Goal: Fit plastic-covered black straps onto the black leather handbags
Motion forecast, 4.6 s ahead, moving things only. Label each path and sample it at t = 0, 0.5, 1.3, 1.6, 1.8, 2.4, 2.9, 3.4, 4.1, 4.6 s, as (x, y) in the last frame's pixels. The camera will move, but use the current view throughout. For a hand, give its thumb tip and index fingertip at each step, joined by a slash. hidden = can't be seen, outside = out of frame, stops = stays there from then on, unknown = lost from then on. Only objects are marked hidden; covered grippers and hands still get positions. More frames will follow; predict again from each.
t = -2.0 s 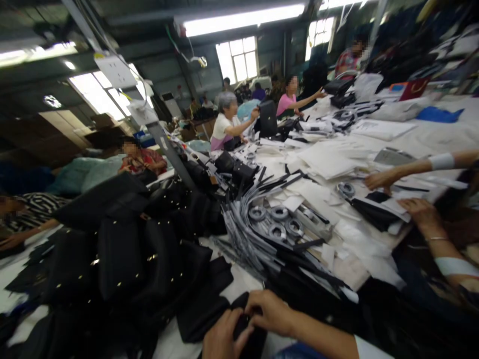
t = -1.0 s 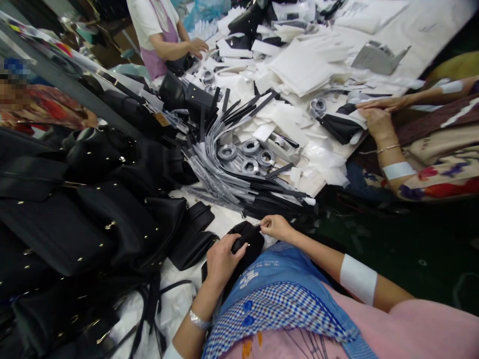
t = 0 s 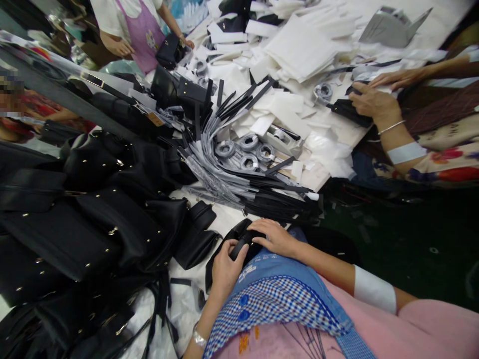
black leather handbag: (237, 249) (234, 250) (232, 255) (233, 256) (230, 257) (214, 257) (202, 257) (201, 262) (200, 258) (196, 268)
small white lighter: hidden hidden hidden hidden hidden (250, 205) (243, 228) (242, 231) (243, 218) (230, 189)
left hand: (245, 246)/(240, 245) (244, 245)/(243, 249) (246, 248)/(238, 255) (246, 254)/(237, 262) (243, 251)/(235, 261) (226, 245)/(218, 257) (228, 244)/(222, 254) (229, 245)/(228, 253) (229, 238)/(230, 244) (217, 277)/(223, 272)
right hand: (255, 239)/(248, 229) (249, 243)/(248, 239) (248, 245)/(247, 240) (255, 225)/(251, 227) (252, 223)/(246, 223) (254, 219)/(246, 205) (231, 241)/(231, 239) (233, 242)/(232, 243) (231, 233)/(232, 236) (223, 202)/(227, 200)

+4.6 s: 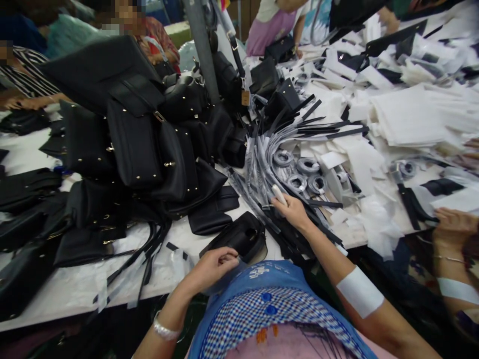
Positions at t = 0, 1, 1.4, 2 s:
black leather handbag: (238, 241) (199, 303) stops
small white lighter: (278, 194) (242, 205) stops
plastic-covered black strap: hidden (244, 253) (205, 270) (209, 275)
left hand: (237, 259)/(239, 259) (223, 281)/(223, 271) (200, 276)/(206, 273) (119, 295)/(134, 286)
right hand: (272, 201)/(272, 201) (275, 227)/(253, 212) (219, 278)/(202, 249) (262, 208)/(260, 203)

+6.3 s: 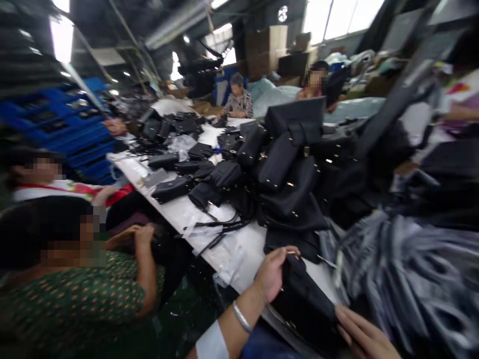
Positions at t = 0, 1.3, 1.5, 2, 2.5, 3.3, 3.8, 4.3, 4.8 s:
black leather handbag: (303, 304) (293, 304) (304, 313) (296, 313) stops
plastic-covered black strap: hidden (321, 264) (374, 284) (364, 309) (375, 322) (373, 333) (364, 332) (357, 330) (355, 331)
left hand: (287, 250)/(298, 251) (325, 294)/(328, 286) (335, 308)/(332, 305) (328, 293)/(331, 285) (313, 293)/(312, 292) (306, 308)/(310, 307) (307, 317)/(306, 308) (311, 299)/(308, 299) (316, 306)/(312, 298)
right hand: (338, 306)/(328, 314) (315, 270)/(309, 260) (410, 270)/(395, 273) (375, 300)/(357, 290) (363, 308)/(348, 295) (360, 315)/(345, 307) (368, 323)/(353, 314) (345, 319)/(335, 306) (328, 314)/(321, 305)

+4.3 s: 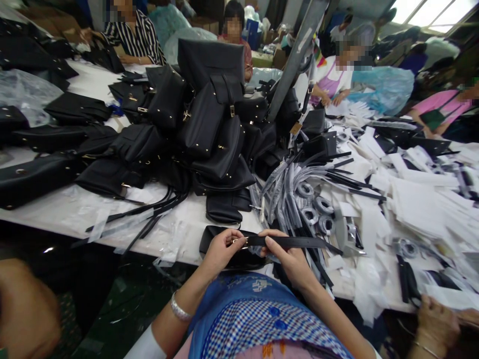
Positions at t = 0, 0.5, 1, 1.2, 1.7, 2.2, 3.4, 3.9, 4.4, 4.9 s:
black leather handbag: (235, 251) (235, 251) (235, 251) (235, 251) (235, 251) (235, 251) (235, 251) (235, 251) (235, 251) (245, 248)
plastic-covered black strap: (273, 242) (272, 243) (292, 258) (288, 230) (281, 219) (259, 246) (236, 238) (236, 235) (238, 236) (222, 230)
left hand: (245, 238)/(243, 239) (249, 241)/(246, 237) (249, 242)/(249, 239) (249, 249)/(249, 237) (239, 242)/(238, 231) (238, 239)/(239, 233) (219, 237)/(218, 224) (220, 232)/(220, 234) (231, 229)/(228, 236) (176, 228)/(174, 232)
right hand: (267, 240)/(261, 234) (257, 242)/(252, 238) (253, 246)/(247, 241) (261, 234)/(254, 234) (325, 211)/(313, 206) (270, 237)/(276, 250) (243, 242)/(241, 230) (245, 241)/(244, 230) (243, 242)/(241, 231) (258, 234)/(258, 224)

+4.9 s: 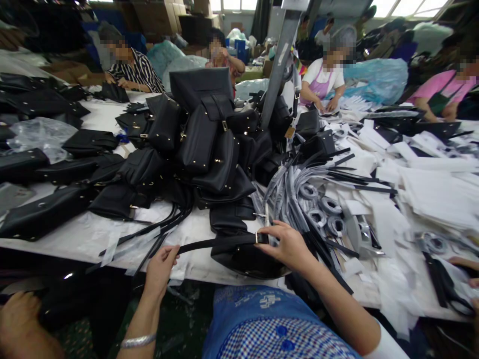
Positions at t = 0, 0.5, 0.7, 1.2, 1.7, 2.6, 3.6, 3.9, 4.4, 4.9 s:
black leather handbag: (251, 259) (250, 261) (250, 261) (248, 261) (265, 265) (266, 277) (247, 289) (252, 287) (258, 286) (263, 280)
plastic-covered black strap: (225, 242) (242, 241) (244, 242) (253, 257) (276, 245) (292, 243) (285, 258) (281, 255) (288, 248) (300, 234)
left hand: (181, 245)/(179, 248) (237, 250)/(241, 236) (238, 250)/(241, 235) (259, 273)/(259, 255) (262, 251)/(263, 252) (265, 263)/(264, 269) (251, 280)/(250, 259) (246, 270)/(255, 255) (252, 278)/(259, 274) (247, 268)/(249, 254)
right hand: (259, 244)/(258, 234) (258, 247)/(253, 236) (259, 248)/(253, 236) (267, 258)/(261, 254) (288, 241)/(283, 243) unknown

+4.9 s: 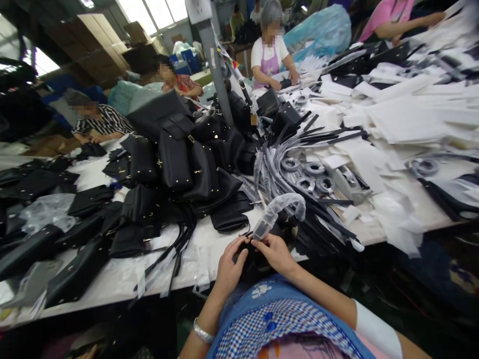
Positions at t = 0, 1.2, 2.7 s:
black leather handbag: (262, 254) (255, 259) (235, 273)
plastic-covered black strap: (280, 205) (269, 223) (251, 232)
left hand: (246, 251)/(246, 239) (236, 276)/(236, 273) (221, 285)/(223, 281)
right hand: (252, 241)/(248, 239) (244, 254)/(249, 264) (231, 277)/(221, 269)

